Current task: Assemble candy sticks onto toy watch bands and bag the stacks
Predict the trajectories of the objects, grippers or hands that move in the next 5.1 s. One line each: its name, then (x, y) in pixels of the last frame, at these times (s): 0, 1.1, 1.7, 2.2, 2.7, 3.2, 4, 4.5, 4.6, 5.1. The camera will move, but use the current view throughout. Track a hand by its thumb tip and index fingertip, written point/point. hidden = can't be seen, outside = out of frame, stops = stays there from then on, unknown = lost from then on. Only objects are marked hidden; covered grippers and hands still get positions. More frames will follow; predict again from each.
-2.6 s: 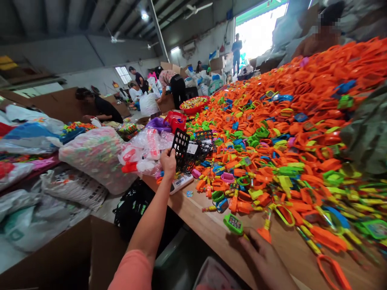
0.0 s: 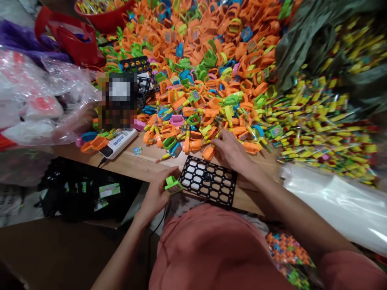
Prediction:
black plastic grid tray: (208, 181) (210, 183) (210, 183) (212, 178) (211, 184) (212, 190) (209, 186) (207, 189) (207, 188) (211, 179)
orange toy watch with candy stick: (209, 151) (176, 176) (177, 176) (177, 175) (178, 176) (178, 176) (172, 176) (172, 176) (172, 176) (178, 169)
orange toy watch with candy stick: hidden hidden (214, 155) (183, 168) (184, 169) (186, 169) (179, 168) (180, 169) (179, 168) (184, 161)
orange toy watch with candy stick: hidden hidden (232, 146) (232, 146) (232, 148) (196, 155) (186, 159) (187, 160) (184, 160) (190, 154)
yellow toy watch with candy stick: hidden hidden hidden (221, 147) (221, 147) (221, 147) (206, 141) (194, 153) (187, 152) (192, 145)
left hand: (178, 185)/(179, 169) (184, 181)/(183, 167) (185, 181)/(184, 166) (183, 182)/(183, 175) (185, 182)/(183, 174) (184, 183)/(182, 178) (178, 180)/(178, 178) (177, 180)/(177, 177) (177, 180)/(177, 178) (185, 175)/(183, 172)
right hand: (219, 145)/(213, 145) (213, 163)/(204, 162) (213, 163)/(210, 163) (190, 172)/(182, 174) (241, 159)/(241, 157) (197, 166)/(190, 167) (212, 143)/(209, 140) (196, 159)/(191, 161) (194, 159)/(188, 163) (225, 151)/(227, 150)

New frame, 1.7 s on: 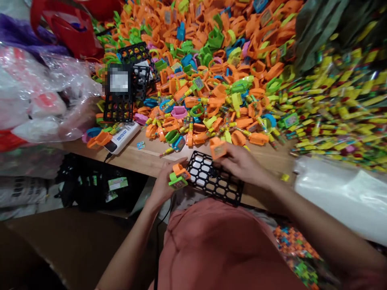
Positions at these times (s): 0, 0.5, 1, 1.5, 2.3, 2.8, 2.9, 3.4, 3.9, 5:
black plastic grid tray: (215, 178) (217, 173) (216, 179) (217, 185) (213, 181) (212, 184) (211, 183) (216, 174) (221, 166) (216, 173)
green toy watch with candy stick: (177, 181) (178, 180) (177, 182) (178, 181) (171, 181) (171, 180) (171, 180) (178, 173) (185, 169) (180, 172)
orange toy watch with candy stick: (181, 171) (180, 169) (181, 171) (182, 171) (175, 171) (176, 171) (175, 171) (181, 163) (187, 159) (184, 162)
orange toy watch with candy stick: (218, 149) (187, 162) (188, 164) (189, 164) (183, 163) (183, 164) (182, 163) (188, 156) (193, 151) (191, 156)
orange toy watch with candy stick: (238, 139) (238, 139) (239, 140) (200, 150) (189, 153) (190, 155) (187, 154) (193, 148) (196, 143) (197, 148)
yellow toy watch with candy stick: hidden (226, 140) (226, 140) (226, 140) (210, 134) (197, 147) (190, 146) (195, 139) (199, 135) (199, 138)
orange toy watch with candy stick: hidden hidden hidden hidden hidden (241, 120) (241, 120) (239, 125) (207, 167) (196, 178)
orange toy watch with candy stick: hidden hidden hidden hidden hidden hidden hidden hidden (258, 139) (227, 144)
left hand: (188, 176)/(188, 161) (187, 177)/(187, 169) (188, 177)/(186, 169) (187, 178)/(186, 173) (182, 175)/(181, 173) (181, 175)/(181, 172) (181, 175)/(180, 173) (189, 170)/(187, 167) (192, 165)/(191, 164) (189, 172)/(189, 167)
right hand: (218, 157)/(214, 157) (194, 167)/(186, 169) (249, 152)/(248, 150) (201, 161)/(194, 161) (217, 136)/(213, 133) (200, 153)/(194, 155) (197, 154)/(191, 157) (231, 144)/(234, 143) (206, 174)/(203, 180) (220, 163)/(223, 145)

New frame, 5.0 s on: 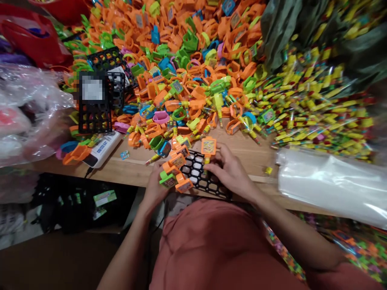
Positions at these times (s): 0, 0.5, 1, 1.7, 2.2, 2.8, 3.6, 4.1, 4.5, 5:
black plastic grid tray: (204, 175) (208, 169) (208, 171) (208, 177) (210, 177) (208, 177) (207, 184) (208, 182) (199, 185) (201, 184)
green toy watch with candy stick: (167, 179) (170, 181) (167, 182) (165, 183) (168, 182) (162, 183) (160, 185) (159, 184) (145, 188) hidden
orange toy watch with candy stick: (171, 168) (172, 170) (171, 171) (169, 172) (172, 172) (167, 172) (165, 175) (164, 173) (150, 178) hidden
orange toy watch with candy stick: (177, 161) (179, 162) (178, 161) (176, 162) (180, 163) (174, 164) (174, 166) (172, 165) (159, 169) hidden
orange toy watch with candy stick: (182, 153) (182, 153) (182, 154) (181, 154) (184, 155) (179, 155) (179, 157) (177, 157) (165, 160) hidden
yellow toy watch with candy stick: (183, 143) (185, 143) (183, 143) (183, 144) (185, 145) (182, 145) (181, 148) (180, 148) (169, 152) hidden
orange toy watch with candy stick: (184, 184) (184, 185) (183, 188) (182, 189) (185, 188) (179, 190) (178, 192) (177, 192) (161, 196) hidden
orange toy watch with candy stick: (209, 147) (197, 167) (187, 176) (186, 177) (188, 177) (184, 178) (183, 180) (182, 180) (168, 184) hidden
yellow toy watch with candy stick: hidden hidden hidden (235, 127) (199, 163) (190, 166) (189, 169) (188, 168) (175, 174) hidden
blue toy watch with candy stick: (249, 118) (249, 118) (249, 118) (249, 118) (249, 118) (249, 118) (197, 151) (194, 155) (183, 161) (188, 163)
orange toy watch with candy stick: hidden hidden hidden hidden (228, 131) (228, 131) (228, 131) (228, 131) (234, 123) (216, 131)
left hand: (177, 177)/(177, 173) (178, 178)/(177, 174) (182, 178)/(176, 176) (181, 180)/(176, 175) (181, 179)/(178, 175) (180, 183)/(172, 180) (178, 181)/(171, 180) (177, 183)/(170, 183) (163, 181)/(159, 175) (191, 163)/(193, 152)
right hand: (205, 166)/(206, 147) (194, 173)/(192, 176) (193, 173)/(190, 176) (233, 139)/(233, 141) (202, 169)/(195, 172) (261, 129)/(260, 127) (202, 161)/(192, 161) (203, 150)/(195, 148) (224, 145)/(226, 140) (213, 148)/(212, 148)

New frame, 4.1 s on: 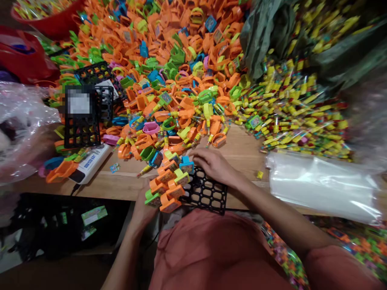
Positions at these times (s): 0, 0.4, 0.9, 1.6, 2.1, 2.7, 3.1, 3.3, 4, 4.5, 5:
black plastic grid tray: (203, 190) (193, 195) (193, 195) (188, 196) (186, 197) (185, 197) (183, 192) (180, 194) (177, 186) stops
green toy watch with candy stick: (152, 197) (136, 203) hidden hidden hidden hidden hidden hidden hidden hidden hidden
orange toy watch with candy stick: (157, 185) (142, 192) hidden hidden hidden hidden hidden hidden hidden hidden hidden
orange toy watch with candy stick: (164, 176) (150, 181) hidden hidden hidden hidden hidden hidden hidden hidden hidden
orange toy watch with candy stick: (169, 167) (157, 172) hidden hidden hidden hidden hidden hidden hidden hidden hidden
yellow toy watch with candy stick: (172, 157) (161, 162) hidden hidden hidden hidden hidden hidden hidden hidden hidden
orange toy watch with candy stick: (170, 205) (153, 211) hidden hidden hidden hidden hidden hidden hidden hidden hidden
orange toy watch with candy stick: (175, 192) (159, 197) hidden hidden hidden hidden hidden hidden hidden hidden hidden
yellow toy watch with candy stick: (181, 177) (168, 185) hidden hidden hidden hidden hidden hidden hidden hidden hidden
blue toy watch with candy stick: (186, 164) (175, 171) (177, 175) hidden hidden hidden hidden hidden hidden hidden hidden
orange toy watch with candy stick: (218, 140) (222, 131) (205, 140) (181, 161) (182, 156) (180, 159) (183, 157) (182, 165) hidden hidden hidden
orange toy watch with candy stick: hidden hidden hidden hidden hidden hidden hidden hidden hidden (197, 139) (178, 186)
left hand: (170, 194)/(163, 195) (155, 194)/(151, 188) (181, 174)/(183, 163) (174, 171)/(178, 149) (178, 177)/(180, 150) (176, 177)/(179, 149) (176, 176)/(180, 148) (178, 176)/(182, 148) (159, 173)/(159, 152) (162, 173)/(164, 152) (160, 174)/(165, 154)
right hand: (194, 158)/(186, 157) (215, 152)/(217, 146) (204, 156)/(203, 156) (185, 171)/(178, 173) (182, 168)/(175, 169) (184, 168)/(176, 168) (186, 170)/(179, 170) (184, 176)/(174, 175) (195, 147)/(198, 143) (204, 148)/(205, 146) (182, 192)/(177, 197)

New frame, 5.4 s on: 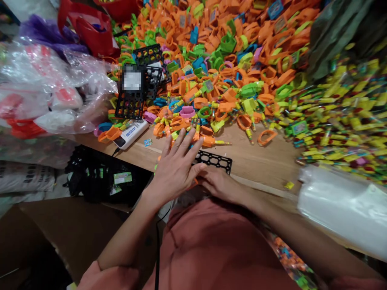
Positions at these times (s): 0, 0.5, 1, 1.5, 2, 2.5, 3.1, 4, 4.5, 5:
orange toy watch with candy stick: (207, 142) (215, 138) (205, 163) hidden hidden hidden hidden hidden hidden hidden
orange toy watch with candy stick: (244, 122) (244, 122) (244, 122) (244, 122) (238, 128) (209, 148) hidden hidden hidden hidden
yellow toy watch with candy stick: hidden hidden hidden hidden (263, 101) (263, 101) (263, 101) (219, 139) hidden hidden
left hand: (207, 165)/(203, 139) (201, 160)/(202, 133) (203, 160)/(204, 134) (204, 160)/(205, 137) (194, 160)/(201, 134) (196, 157)/(200, 136) (202, 153)/(202, 136) (193, 151)/(200, 132) unknown
right hand: (198, 178)/(192, 180) (216, 154)/(215, 155) (207, 168)/(200, 171) (198, 173)/(194, 176) (248, 137)/(244, 132) (204, 163)/(201, 155) (201, 168)/(192, 168) (204, 161)/(193, 155) unknown

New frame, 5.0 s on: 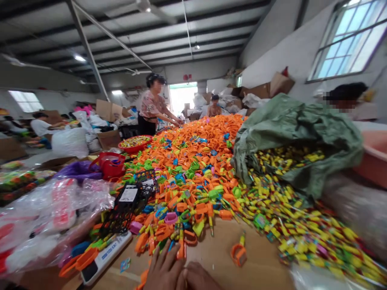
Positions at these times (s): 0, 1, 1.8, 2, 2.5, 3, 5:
left hand: (181, 270)/(186, 260) (182, 269)/(185, 245) (186, 282)/(192, 266) outside/(190, 283) (163, 263)/(173, 250) (167, 250)/(174, 238) (175, 265)/(176, 237)
right hand: outside/(174, 285) (195, 270)/(189, 265) (190, 281)/(181, 283) (172, 259)/(166, 258) (177, 244)/(175, 235) (187, 198)/(190, 199) (219, 242)/(211, 238)

